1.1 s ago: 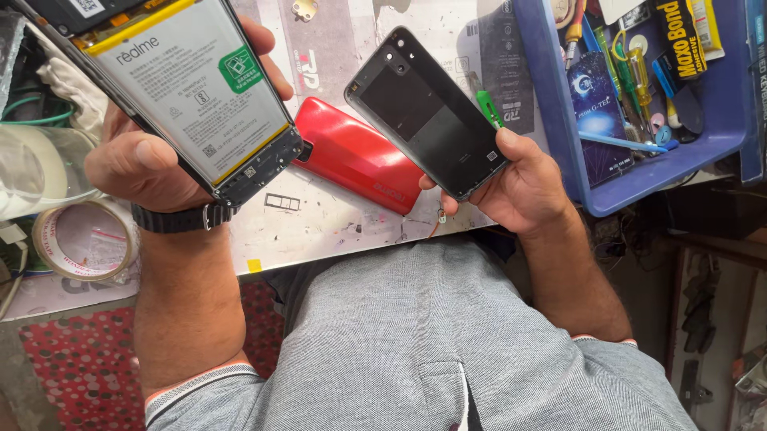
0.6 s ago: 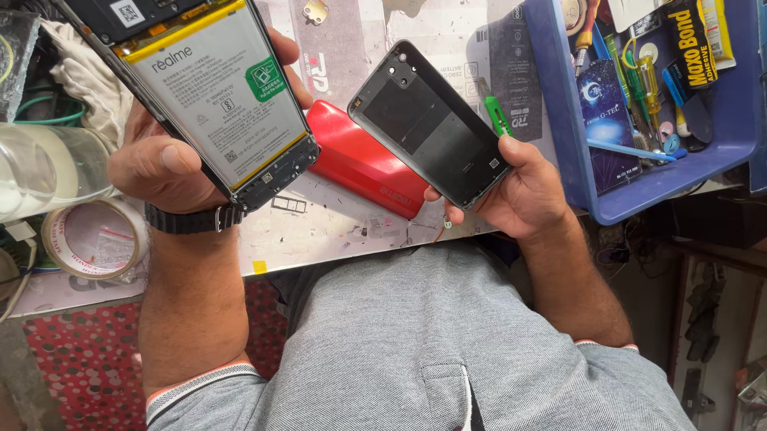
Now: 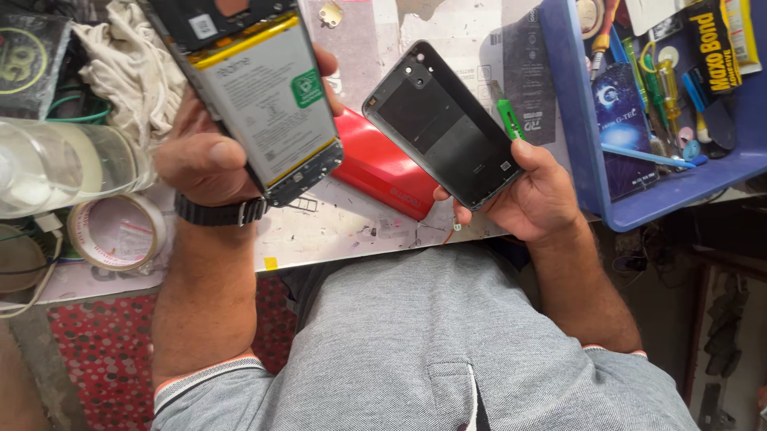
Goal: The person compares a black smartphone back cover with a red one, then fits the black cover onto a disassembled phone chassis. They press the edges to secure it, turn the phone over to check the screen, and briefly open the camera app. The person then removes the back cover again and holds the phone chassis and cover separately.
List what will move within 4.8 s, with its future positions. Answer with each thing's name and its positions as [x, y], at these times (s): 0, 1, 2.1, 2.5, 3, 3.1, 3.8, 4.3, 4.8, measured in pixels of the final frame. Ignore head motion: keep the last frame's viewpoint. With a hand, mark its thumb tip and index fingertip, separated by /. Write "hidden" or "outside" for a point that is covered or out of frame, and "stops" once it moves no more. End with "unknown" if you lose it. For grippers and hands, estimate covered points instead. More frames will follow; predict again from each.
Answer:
realme phone chassis with exposed battery: [246, 78] [284, 59] [256, 104] [335, 84] [342, 51] stops
black phone back cover: [443, 126] [453, 90] [437, 100] [403, 125] stops
left hand: [228, 156]/[285, 40] [266, 148]/[308, 41] [238, 167]/[284, 42] [355, 141]/[283, 18] [363, 125]/[272, 26] [371, 129]/[275, 22] [373, 125]/[274, 20] [369, 125]/[269, 20] [367, 120]/[265, 16]
right hand: [522, 138]/[454, 147] [468, 153]/[481, 87] [457, 165]/[471, 94] [393, 166]/[392, 120] [380, 96]/[372, 91] [385, 87]/[376, 85] [383, 87]/[380, 79] stops

